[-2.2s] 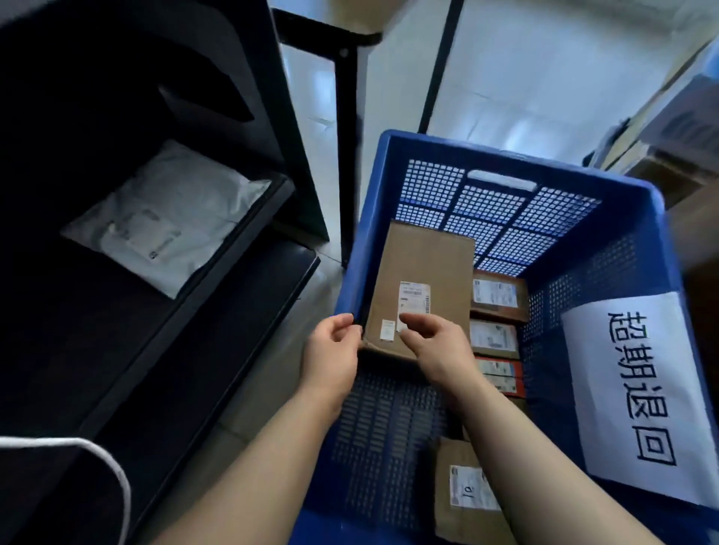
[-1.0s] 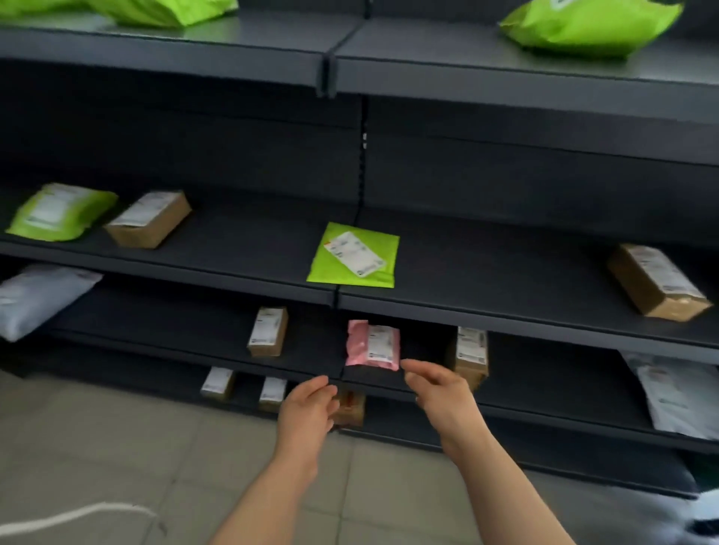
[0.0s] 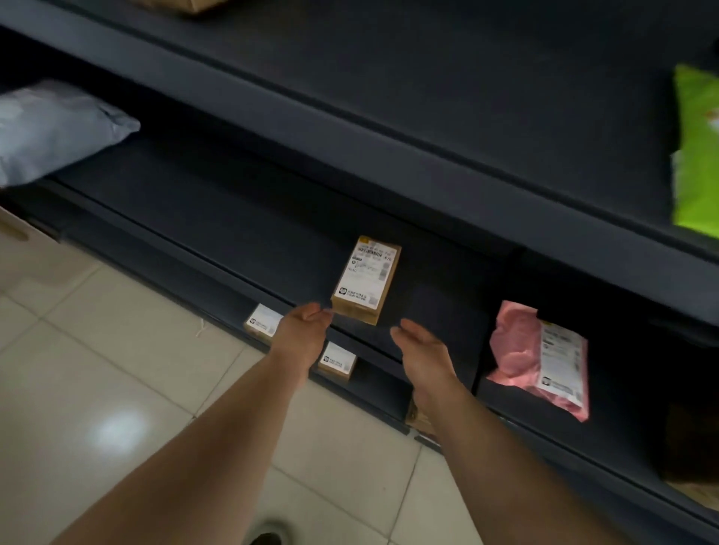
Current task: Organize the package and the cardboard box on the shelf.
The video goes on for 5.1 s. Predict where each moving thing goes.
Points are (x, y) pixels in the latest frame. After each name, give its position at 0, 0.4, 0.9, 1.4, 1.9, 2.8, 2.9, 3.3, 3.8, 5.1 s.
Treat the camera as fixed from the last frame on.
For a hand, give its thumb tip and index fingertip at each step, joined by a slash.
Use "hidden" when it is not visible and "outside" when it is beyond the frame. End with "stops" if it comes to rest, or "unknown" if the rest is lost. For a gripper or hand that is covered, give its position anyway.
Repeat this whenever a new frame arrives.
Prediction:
pink mailer bag: (541, 357) (541, 357) (541, 357) (541, 357) (542, 356) (541, 369) stops
tall narrow cardboard box: (692, 449) (692, 449) (692, 449) (692, 449) (692, 449) (692, 449) (692, 449) (692, 449) outside outside
left hand: (330, 314)/(323, 305) (339, 288)/(342, 284) (336, 291)/(341, 284) (396, 318)/(378, 293) (533, 364)/(518, 356) (513, 380)/(513, 374) (514, 378)/(516, 376) (583, 407)/(569, 379) outside outside
right hand: (391, 328)/(400, 317) (376, 307)/(380, 301) (372, 307)/(376, 297) (507, 357)/(508, 347) (569, 397)/(567, 388) (575, 422)/(566, 396) (579, 421)/(568, 398) outside outside outside

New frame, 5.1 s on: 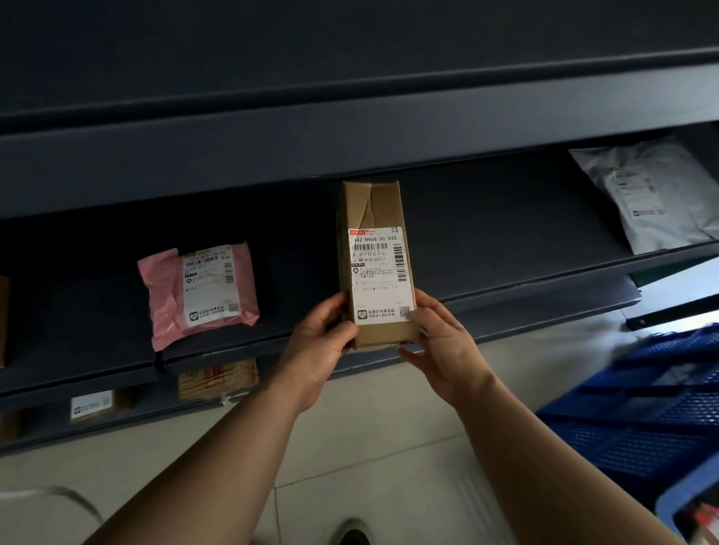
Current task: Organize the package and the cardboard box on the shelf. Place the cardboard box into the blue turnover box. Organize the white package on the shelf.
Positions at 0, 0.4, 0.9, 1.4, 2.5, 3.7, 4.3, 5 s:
tall narrow cardboard box: (376, 266) (384, 285) (509, 376) outside outside (618, 517) (627, 517) outside
left hand: (362, 326)/(361, 291) (377, 346)/(366, 304) (460, 430)/(486, 384) outside outside (586, 522)/(590, 498) (596, 518)/(599, 497) outside
right hand: (408, 310)/(399, 292) (413, 335)/(403, 312) (543, 442)/(537, 404) outside outside outside/(611, 536) outside/(612, 528) outside

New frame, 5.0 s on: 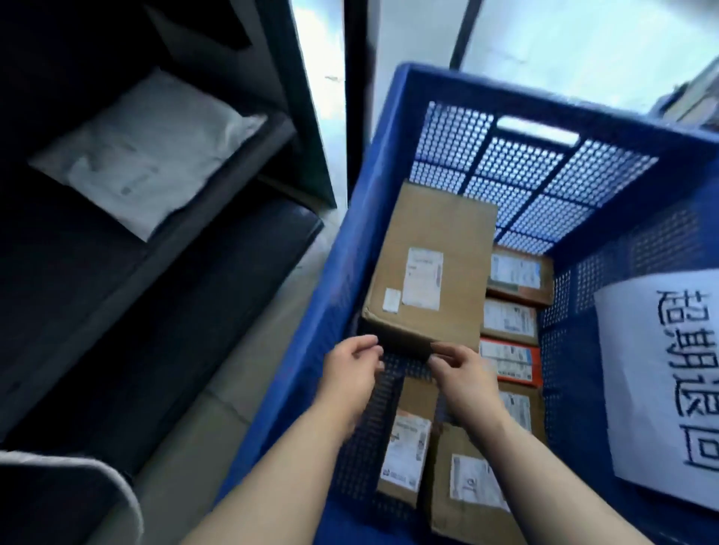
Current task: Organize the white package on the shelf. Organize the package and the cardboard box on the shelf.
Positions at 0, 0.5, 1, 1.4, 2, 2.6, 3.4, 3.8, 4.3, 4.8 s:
white plastic mailer bag: (146, 152) (146, 152) (143, 158) (133, 221) (119, 203) (101, 168) (96, 173) (96, 173) hidden hidden
left hand: (376, 350)/(384, 340) (125, 225)/(124, 224) (140, 232)/(140, 228) (86, 260)/(98, 254) (89, 260)/(81, 221) (85, 241)/(89, 227) outside unknown
right hand: (431, 358)/(429, 344) (226, 184)/(219, 174) (210, 185)/(214, 174) (196, 215)/(232, 188) (215, 189)/(213, 178) (175, 185)/(186, 156) outside unknown

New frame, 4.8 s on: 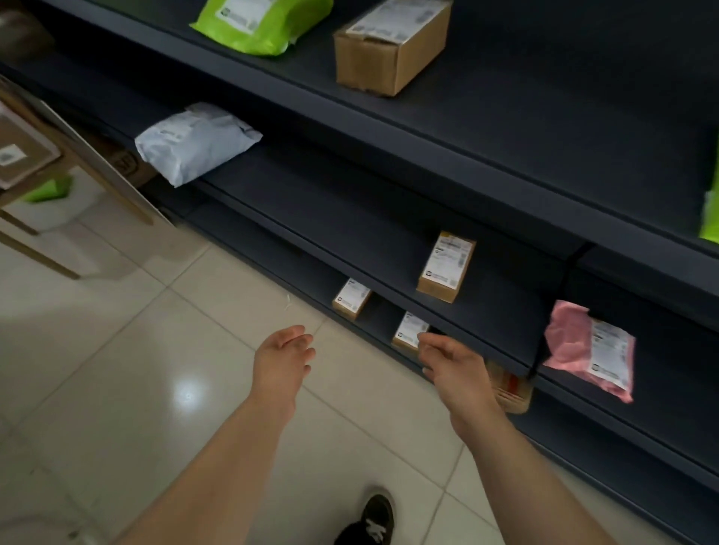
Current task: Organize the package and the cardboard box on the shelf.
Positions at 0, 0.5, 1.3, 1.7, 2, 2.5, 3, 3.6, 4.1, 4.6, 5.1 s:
left hand: (284, 343)/(295, 331) (307, 316)/(309, 309) (342, 299)/(346, 288) (339, 299)/(345, 287) (340, 291)/(344, 285) (342, 280)/(339, 269) (399, 321)/(401, 315) (397, 326)/(405, 313) (395, 322)/(400, 312) (408, 310)/(406, 294) (481, 365)/(482, 347)
right hand: (423, 347)/(416, 335) (366, 323)/(361, 316) (359, 311)/(367, 296) (357, 310)/(366, 295) (355, 308)/(363, 296) (367, 301)/(373, 290) (430, 336)/(426, 334) (423, 337)/(426, 325) (416, 335)/(415, 326) (438, 345)/(446, 333) (535, 400)/(546, 397)

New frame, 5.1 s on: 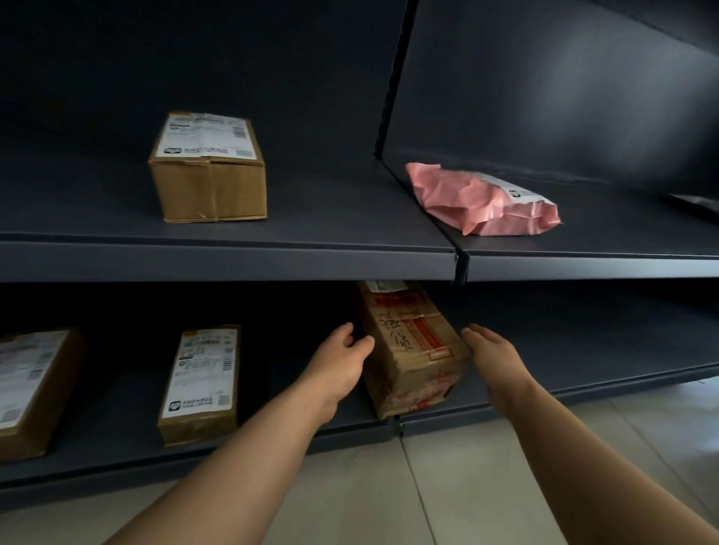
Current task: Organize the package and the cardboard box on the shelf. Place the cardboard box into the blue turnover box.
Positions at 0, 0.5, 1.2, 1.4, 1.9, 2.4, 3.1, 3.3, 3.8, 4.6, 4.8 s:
long cardboard box with red tape: (409, 346) (397, 360) (375, 404) (376, 406) (385, 375) (386, 366) (657, 449) outside hidden outside outside
left hand: (372, 336)/(352, 319) (370, 338)/(374, 342) (333, 397)/(336, 366) (333, 398)/(337, 367) (358, 348)/(348, 324) (365, 343)/(358, 328) (625, 393)/(621, 389) outside unknown
right hand: (463, 332)/(464, 325) (440, 342)/(418, 354) (416, 418)/(396, 386) (418, 427)/(397, 390) (421, 367)/(402, 360) (423, 345)/(412, 341) outside/(675, 440) outside unknown

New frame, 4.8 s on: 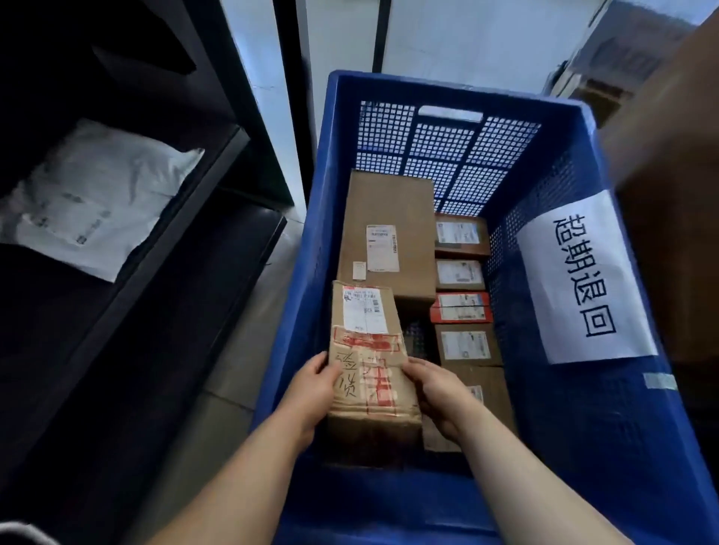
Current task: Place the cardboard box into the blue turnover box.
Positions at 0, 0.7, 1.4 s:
long cardboard box with red tape: (371, 365) (355, 372) (355, 377)
left hand: (341, 358)/(349, 351) (333, 391)/(340, 374) (338, 400)/(341, 393)
right hand: (403, 367)/(392, 363) (380, 398)/(373, 385) (373, 394)/(359, 389)

